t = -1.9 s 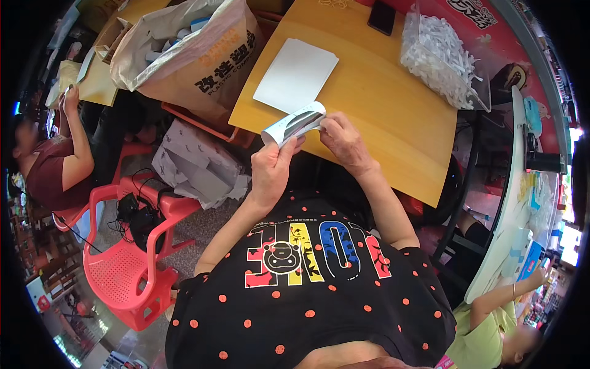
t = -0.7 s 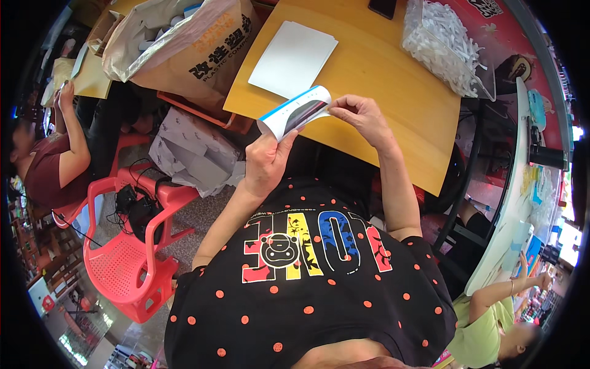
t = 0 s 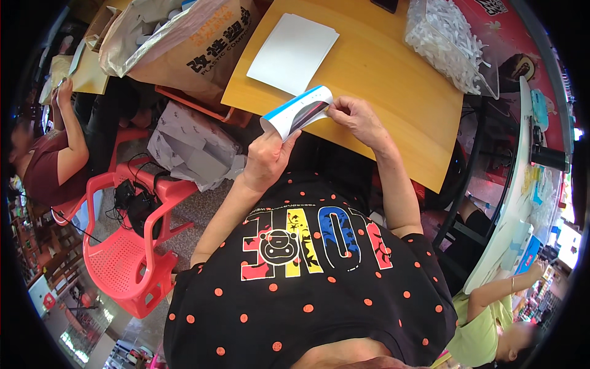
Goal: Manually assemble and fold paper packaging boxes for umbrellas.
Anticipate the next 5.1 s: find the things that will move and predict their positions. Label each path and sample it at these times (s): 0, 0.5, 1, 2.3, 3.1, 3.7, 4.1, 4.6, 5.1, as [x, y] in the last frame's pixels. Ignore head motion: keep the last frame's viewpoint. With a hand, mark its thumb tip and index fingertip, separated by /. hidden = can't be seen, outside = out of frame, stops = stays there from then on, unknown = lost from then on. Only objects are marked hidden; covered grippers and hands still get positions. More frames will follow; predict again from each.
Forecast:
printed paper umbrella sleeve: [297, 112] [296, 110] [302, 109] [306, 99] [310, 101] [314, 102] [313, 104] [296, 104] [307, 112]
white adhesive backing strip: hidden [323, 109] [317, 131] hidden hidden hidden hidden hidden hidden
left hand: [293, 132]/[294, 121] [295, 132]/[293, 122] [300, 135]/[299, 122] [277, 99]/[294, 99] [289, 101]/[303, 100] [317, 109]/[307, 102] [304, 104]/[307, 103] [261, 97]/[275, 100] [274, 103]/[282, 110]
right hand: [329, 110]/[330, 116] [331, 106]/[331, 108] [327, 134]/[327, 139] [374, 95]/[375, 90] [355, 103]/[355, 99] [334, 108]/[340, 113] [347, 100]/[341, 112] [359, 98]/[340, 98] [343, 108]/[337, 114]

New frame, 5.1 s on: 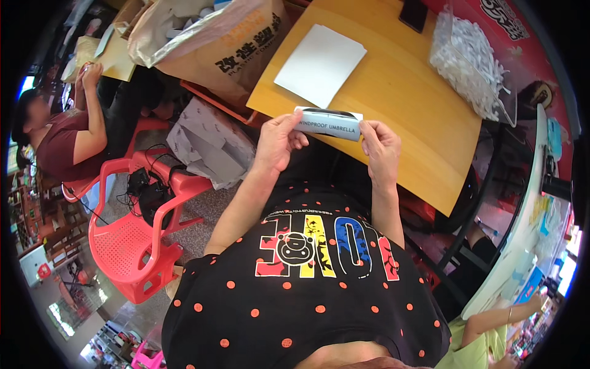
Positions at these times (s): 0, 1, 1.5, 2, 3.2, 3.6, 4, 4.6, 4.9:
printed paper umbrella sleeve: [328, 123] [187, 16] hidden hidden hidden hidden hidden hidden hidden
printed paper umbrella sleeve: [321, 65] [321, 65] [321, 65] [315, 61] [327, 134] [337, 119] [329, 128] [323, 128] [321, 129]
left hand: [297, 111]/[304, 119] [157, 36]/[163, 29] [220, 91]/[224, 83] [277, 132]/[283, 127] [311, 148]/[328, 144] [282, 131]/[287, 119] [303, 145]/[313, 139] [300, 137]/[310, 133] [298, 135]/[310, 135]
right hand: [364, 122]/[357, 128] [394, 123]/[378, 105] [335, 120]/[345, 95] [328, 104]/[328, 95] [359, 127]/[351, 129] [369, 121]/[367, 119] [361, 129]/[361, 128] [357, 127]/[356, 126] [356, 129]/[354, 130]

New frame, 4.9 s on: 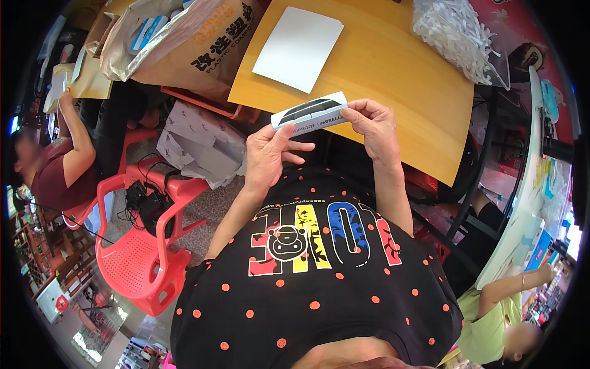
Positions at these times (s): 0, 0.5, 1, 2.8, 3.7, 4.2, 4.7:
printed paper umbrella sleeve: [310, 114] [309, 114] [309, 115] [297, 113] [300, 101] [294, 103] [294, 104]
left hand: [286, 124]/[299, 122] [289, 116]/[300, 114] [303, 124]/[307, 118] [295, 126]/[295, 115] [299, 117]/[298, 105] [295, 117]/[295, 105] [294, 120]/[293, 107]
right hand: [346, 110]/[345, 111] [329, 117]/[328, 111] [330, 116]/[329, 111] [329, 125]/[332, 120] [334, 114]/[336, 110] [331, 113]/[332, 109] [331, 110]/[336, 105]

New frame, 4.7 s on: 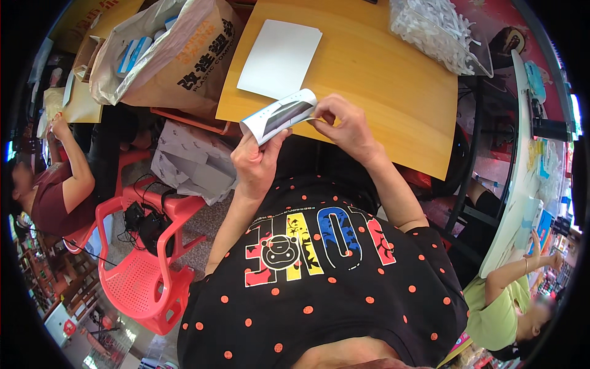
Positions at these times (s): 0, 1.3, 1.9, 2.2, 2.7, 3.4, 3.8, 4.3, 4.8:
printed paper umbrella sleeve: [279, 116] [282, 123] [291, 124] [291, 124] [289, 119] [280, 113] [282, 101] [287, 103] [288, 108]
left hand: [280, 131]/[278, 119] [288, 139]/[285, 128] [293, 141]/[291, 129] [291, 141]/[291, 126] [291, 137]/[291, 123] [277, 126]/[276, 115] [264, 109]/[273, 104] [274, 109]/[283, 107] [277, 116]/[285, 109]
right hand: [316, 119]/[320, 113] [326, 118]/[328, 123] [320, 125]/[317, 126] [319, 123]/[315, 125] [327, 132]/[328, 120] [474, 42]/[478, 42] [386, 67]/[386, 58] [330, 103]/[333, 100] [328, 103]/[327, 100]

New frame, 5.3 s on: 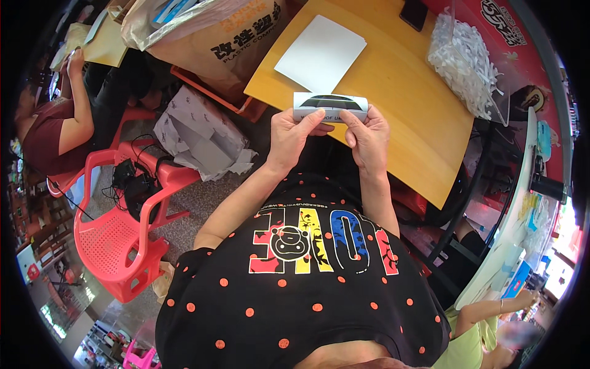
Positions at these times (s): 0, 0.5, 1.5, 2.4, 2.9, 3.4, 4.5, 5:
printed paper umbrella sleeve: [330, 107] [334, 110] [318, 112] hidden hidden hidden hidden hidden
printed paper umbrella sleeve: [321, 54] [321, 54] [321, 54] [321, 54] [324, 50] [313, 101] [336, 109] [335, 113]
left hand: [320, 111]/[326, 109] [304, 101]/[321, 106] [289, 108]/[288, 116] [262, 84]/[263, 79] [271, 100]/[283, 99] [297, 107]/[302, 90] [292, 110]/[298, 101] [311, 124]/[318, 118]
right hand: [345, 112]/[348, 105] [364, 108]/[352, 108] [357, 118]/[343, 121] [330, 99]/[342, 77] [337, 93]/[333, 83] [358, 133]/[354, 133] [371, 111]/[368, 109] [366, 113]/[367, 114]

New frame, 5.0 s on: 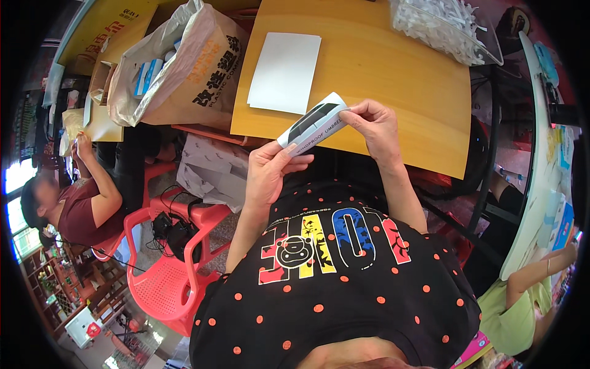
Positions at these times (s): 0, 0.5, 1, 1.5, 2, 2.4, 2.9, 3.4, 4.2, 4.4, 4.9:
printed paper umbrella sleeve: [313, 125] [306, 122] [306, 122] [300, 127] [303, 125] [304, 127] [299, 124] [300, 126] [298, 123] [298, 124] [302, 128]
left hand: [292, 146]/[299, 136] [289, 141]/[292, 134] [284, 134]/[298, 129] [276, 135]/[292, 130] [285, 135]/[296, 128] [291, 137]/[300, 131] [290, 138]/[296, 128] [295, 142]/[297, 131] [295, 140]/[295, 129] [297, 143]/[294, 131] [295, 146]/[294, 135]
right hand: [343, 113]/[345, 114] [336, 115]/[335, 110] [338, 114]/[336, 108] [320, 127]/[317, 120] [321, 125]/[318, 117] [323, 128]/[320, 120] [340, 130]/[339, 120] [334, 135]/[337, 131] [331, 130]/[334, 128] [332, 128]/[336, 125] [340, 130]/[339, 128]

